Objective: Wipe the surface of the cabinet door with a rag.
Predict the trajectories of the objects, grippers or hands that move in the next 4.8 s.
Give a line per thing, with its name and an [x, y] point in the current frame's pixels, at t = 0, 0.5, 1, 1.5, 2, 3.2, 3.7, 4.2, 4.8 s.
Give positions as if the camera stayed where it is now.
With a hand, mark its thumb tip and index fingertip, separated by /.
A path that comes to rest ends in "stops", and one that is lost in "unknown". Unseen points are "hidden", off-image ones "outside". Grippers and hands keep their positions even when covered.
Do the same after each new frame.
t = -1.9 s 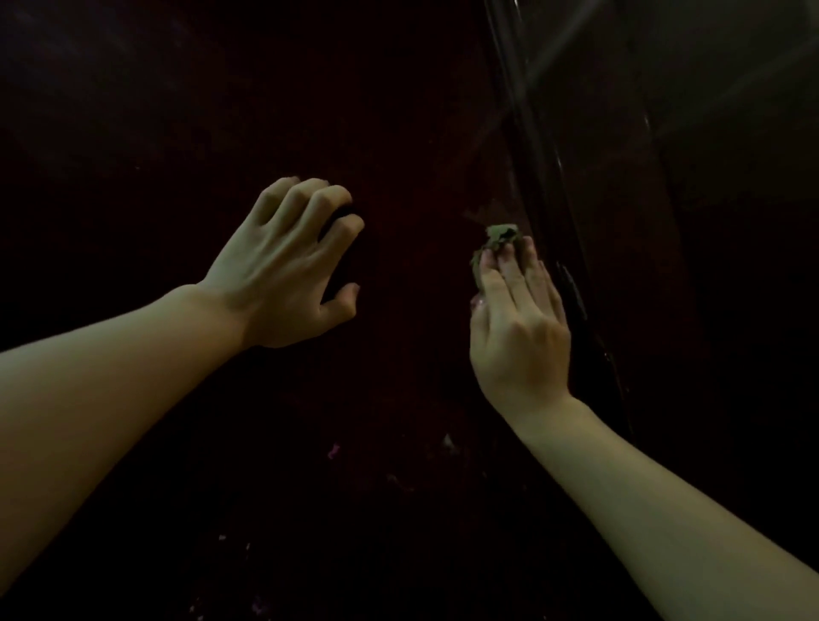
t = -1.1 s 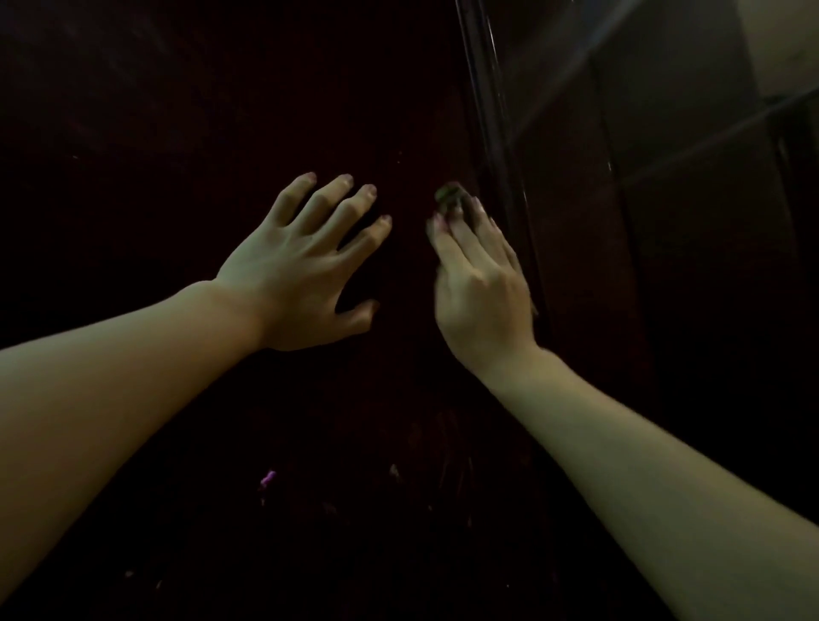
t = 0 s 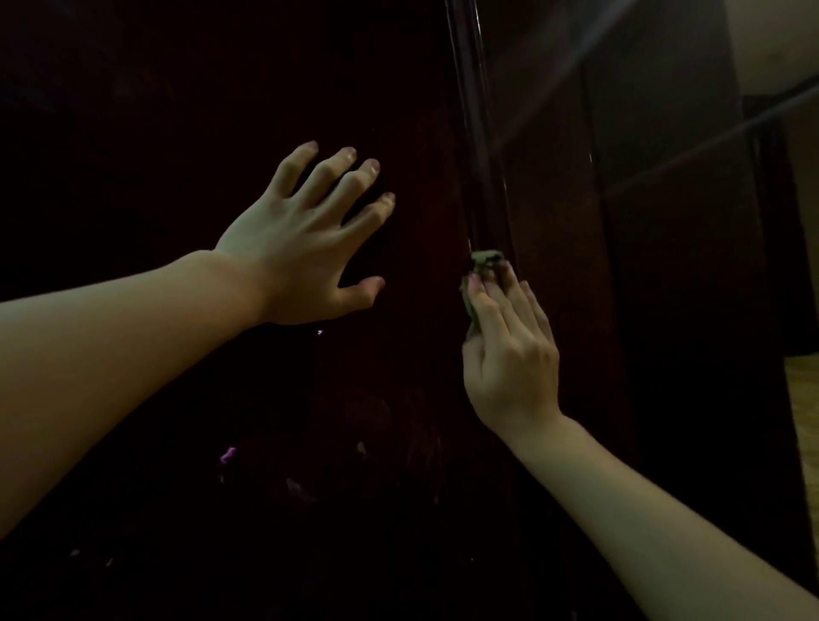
green cleaning rag: [482, 271] [492, 341] [493, 400] [435, 397] [403, 435] [264, 352] [183, 360] [80, 427] [20, 420]
left hand: [385, 279]/[380, 187] [418, 319]/[421, 225] [419, 318]/[420, 231] [417, 322]/[416, 240] [366, 313]/[380, 259] [104, 415]/[131, 345] [15, 465]/[37, 387] outside outside
right hand: [482, 320]/[475, 275] [512, 395]/[489, 354] [512, 451]/[486, 406] [467, 453]/[430, 409] [431, 487]/[397, 445] [303, 427]/[264, 372] [235, 434]/[193, 384] [139, 493]/[99, 453] [88, 488]/[43, 443]

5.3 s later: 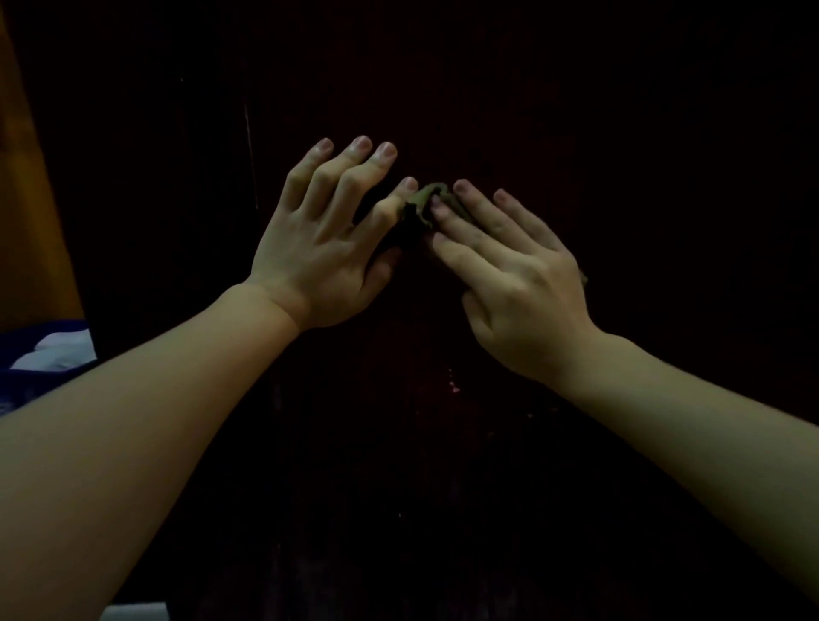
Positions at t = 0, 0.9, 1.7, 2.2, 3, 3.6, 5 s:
green cleaning rag: [435, 204] [391, 409] [530, 273] [584, 306] [647, 349] [794, 323] outside
left hand: [401, 235]/[403, 169] [363, 306]/[359, 247] [438, 306]/[437, 241] [589, 260]/[608, 206] [595, 284]/[618, 220] [658, 309]/[690, 240] outside
right hand: [469, 261]/[439, 230] [433, 433]/[405, 413] [565, 331]/[530, 302] [613, 346]/[580, 319] [667, 388]/[636, 355] [756, 382]/[768, 326] outside

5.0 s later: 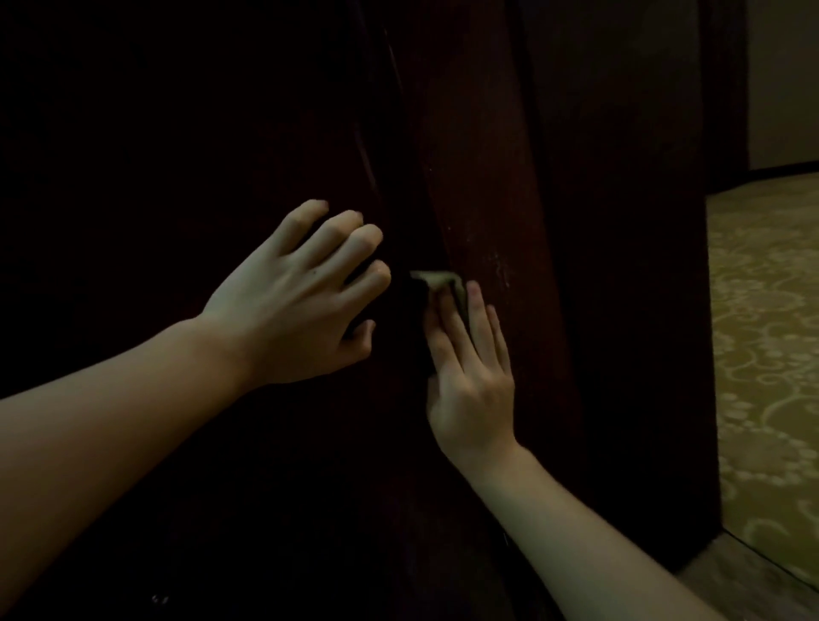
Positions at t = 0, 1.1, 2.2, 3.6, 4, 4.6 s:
green cleaning rag: [443, 287] [423, 169] [525, 370] [562, 448] [488, 302] [457, 313]
left hand: [370, 317]/[363, 253] [404, 307]/[383, 202] [405, 308]/[405, 214] [418, 343]/[447, 244] [419, 347]/[448, 241] [439, 352]/[441, 242]
right hand: [444, 340]/[434, 302] [407, 239]/[414, 186] [495, 425]/[519, 365] [506, 493]/[556, 453] [447, 379]/[477, 318] [431, 388]/[436, 334]

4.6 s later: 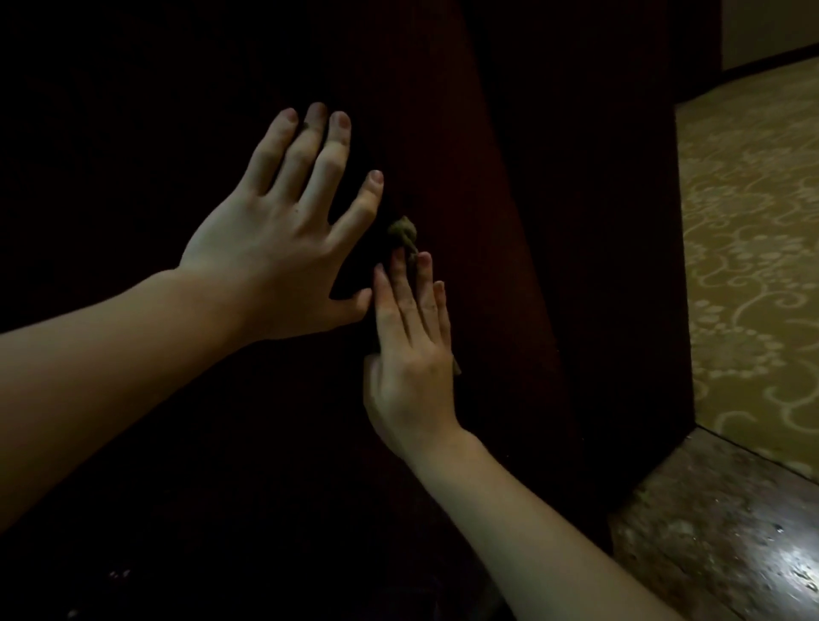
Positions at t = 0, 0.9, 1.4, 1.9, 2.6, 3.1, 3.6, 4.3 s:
green cleaning rag: [404, 239] [333, 377] [172, 438] [110, 406] outside outside outside outside
left hand: [385, 283]/[371, 156] [291, 342]/[314, 275] [22, 440]/[54, 357] outside outside outside outside outside
right hand: [386, 325]/[385, 266] [348, 445]/[324, 400] [210, 505]/[166, 467] [144, 501]/[102, 448] outside outside outside outside

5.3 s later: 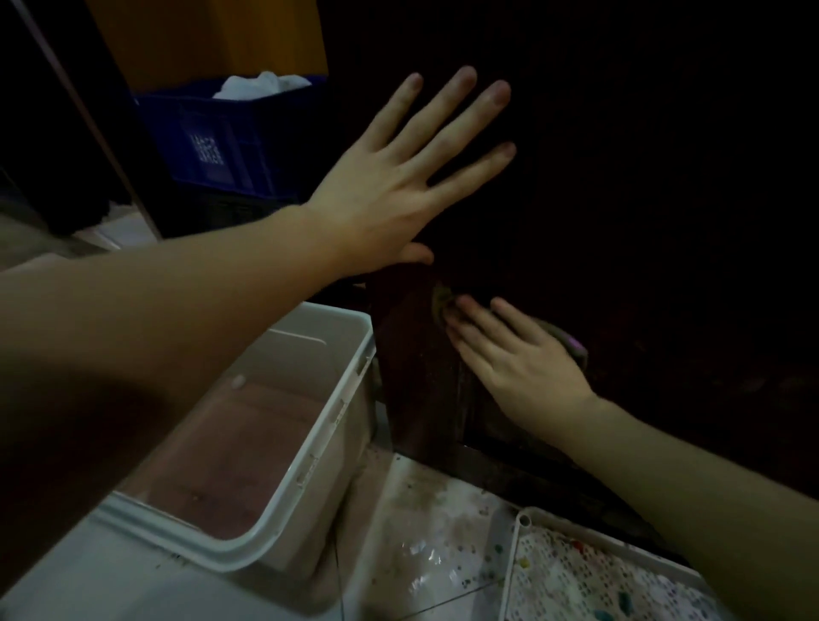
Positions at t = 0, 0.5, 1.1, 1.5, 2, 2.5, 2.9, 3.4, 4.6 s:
green cleaning rag: [454, 309] [480, 363] [475, 374] [475, 390] [496, 404] [520, 368] [537, 250] [517, 287] [578, 263]
left hand: [429, 240]/[504, 129] [424, 258]/[501, 148] [406, 275]/[495, 237] [409, 278]/[496, 237] [397, 283]/[495, 237] [414, 301]/[480, 245] [424, 328]/[443, 246] [443, 371]/[444, 296] [473, 382]/[450, 303]
right hand: [480, 360]/[456, 315] [468, 395]/[440, 355] [456, 406]/[430, 366] [457, 425]/[430, 392] [474, 439]/[448, 409] [510, 396]/[490, 352] [519, 290]/[508, 239] [523, 330]/[505, 282] [605, 311]/[567, 271]

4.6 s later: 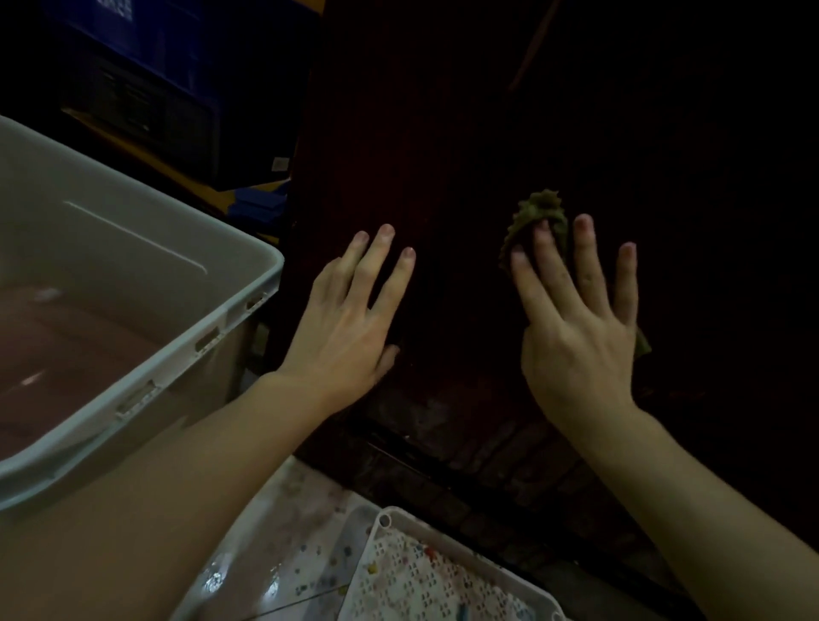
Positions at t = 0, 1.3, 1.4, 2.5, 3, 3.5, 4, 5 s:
green cleaning rag: [544, 237] [547, 275] [578, 240] [559, 313] [632, 318] [646, 369] [662, 393] [797, 417]
left hand: [389, 349]/[397, 247] [495, 373]/[511, 263] [512, 378]/[514, 262] [529, 376]/[543, 269] [515, 362]/[573, 261] [517, 392]/[557, 295] [503, 398]/[531, 306] [574, 413]/[614, 329]
right hand: [553, 293]/[531, 243] [552, 309]/[544, 285] [578, 262]/[571, 252] [564, 385]/[554, 325] [647, 370]/[625, 331] [674, 419]/[644, 380] [689, 445]/[664, 401] [805, 460]/[789, 419]

